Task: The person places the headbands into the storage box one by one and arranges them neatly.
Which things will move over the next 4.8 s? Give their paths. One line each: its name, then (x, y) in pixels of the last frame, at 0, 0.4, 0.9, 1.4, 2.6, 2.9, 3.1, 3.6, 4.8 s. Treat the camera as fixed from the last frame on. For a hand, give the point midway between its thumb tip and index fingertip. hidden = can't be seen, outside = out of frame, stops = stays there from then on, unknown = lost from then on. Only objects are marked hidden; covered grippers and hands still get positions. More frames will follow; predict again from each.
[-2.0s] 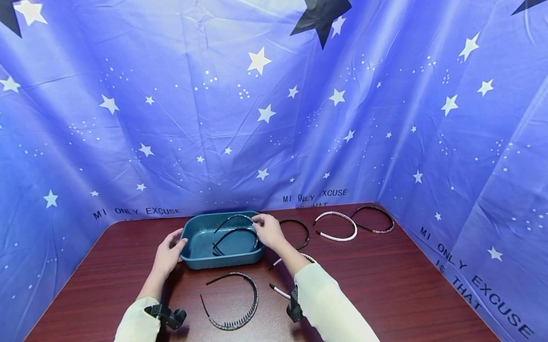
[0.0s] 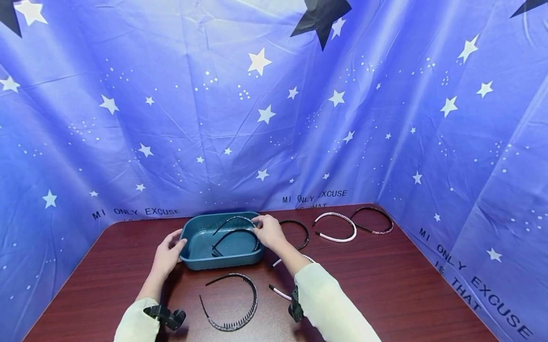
right hand: (254, 226) (255, 226) (255, 226) (257, 226) (284, 238) (292, 242) (296, 247) (304, 255) (315, 264)

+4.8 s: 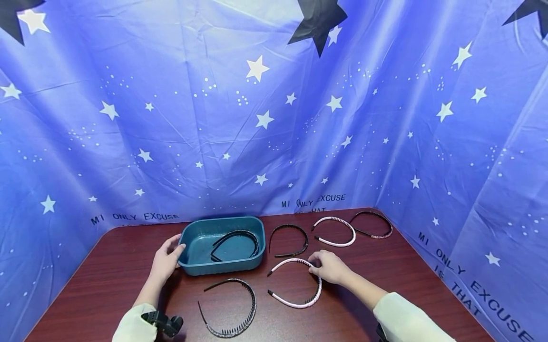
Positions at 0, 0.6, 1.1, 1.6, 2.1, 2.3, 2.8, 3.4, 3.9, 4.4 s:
pale pink toothed headband: (297, 283) (298, 284) (300, 280) (303, 274) (303, 270) (303, 269) (303, 264) (301, 260) (300, 258) (296, 255)
right hand: (314, 269) (315, 269) (319, 263) (322, 257) (323, 253) (324, 252) (325, 247) (324, 244) (322, 242) (320, 238)

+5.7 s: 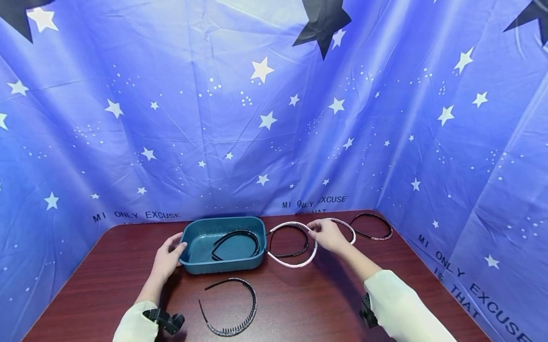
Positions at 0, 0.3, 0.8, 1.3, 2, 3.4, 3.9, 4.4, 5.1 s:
pale pink toothed headband: (294, 244) (289, 242) (281, 241) (272, 239) (261, 238) (244, 237) (240, 236) stops
right hand: (312, 231) (308, 228) (299, 227) (291, 225) (280, 223) (264, 222) (261, 224) (261, 225) (257, 228)

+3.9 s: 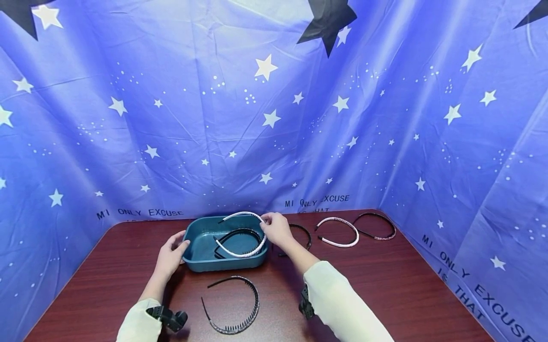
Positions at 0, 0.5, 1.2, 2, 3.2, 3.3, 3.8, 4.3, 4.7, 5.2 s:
right hand: (264, 222) (264, 223) (260, 227) (260, 228) (260, 229) (260, 229) (261, 229) (262, 228) (270, 232) (279, 245)

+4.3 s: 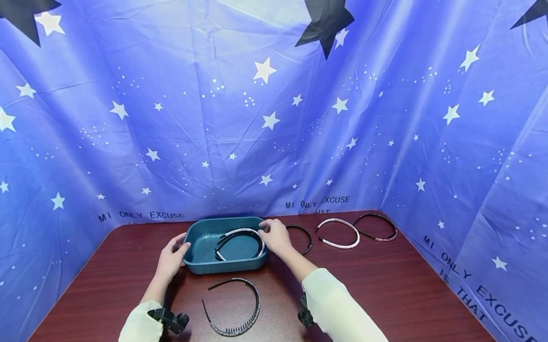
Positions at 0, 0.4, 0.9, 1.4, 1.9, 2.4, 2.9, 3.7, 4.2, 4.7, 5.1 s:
black toothed headband: (233, 307) (233, 307) (233, 307) (233, 307) (233, 307) (233, 307) (234, 307) (235, 309) (237, 311) (248, 305) (260, 299)
right hand: (262, 230) (270, 234) (279, 246) (276, 264) (268, 277) (258, 288) (255, 290) (254, 292) (255, 290) (265, 284) (276, 279)

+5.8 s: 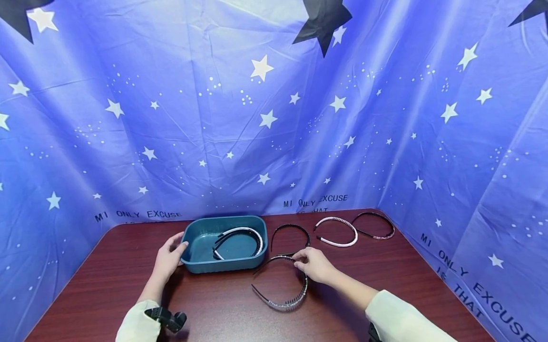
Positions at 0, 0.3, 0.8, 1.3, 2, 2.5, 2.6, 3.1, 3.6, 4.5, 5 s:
black toothed headband: (283, 283) (289, 276) (294, 268) (298, 261) (303, 255) (305, 253) (304, 253) (301, 250) (298, 250) (287, 248) (282, 245)
right hand: (298, 264) (305, 259) (311, 252) (316, 247) (322, 241) (323, 239) (322, 239) (320, 237) (316, 236) (305, 233) (299, 230)

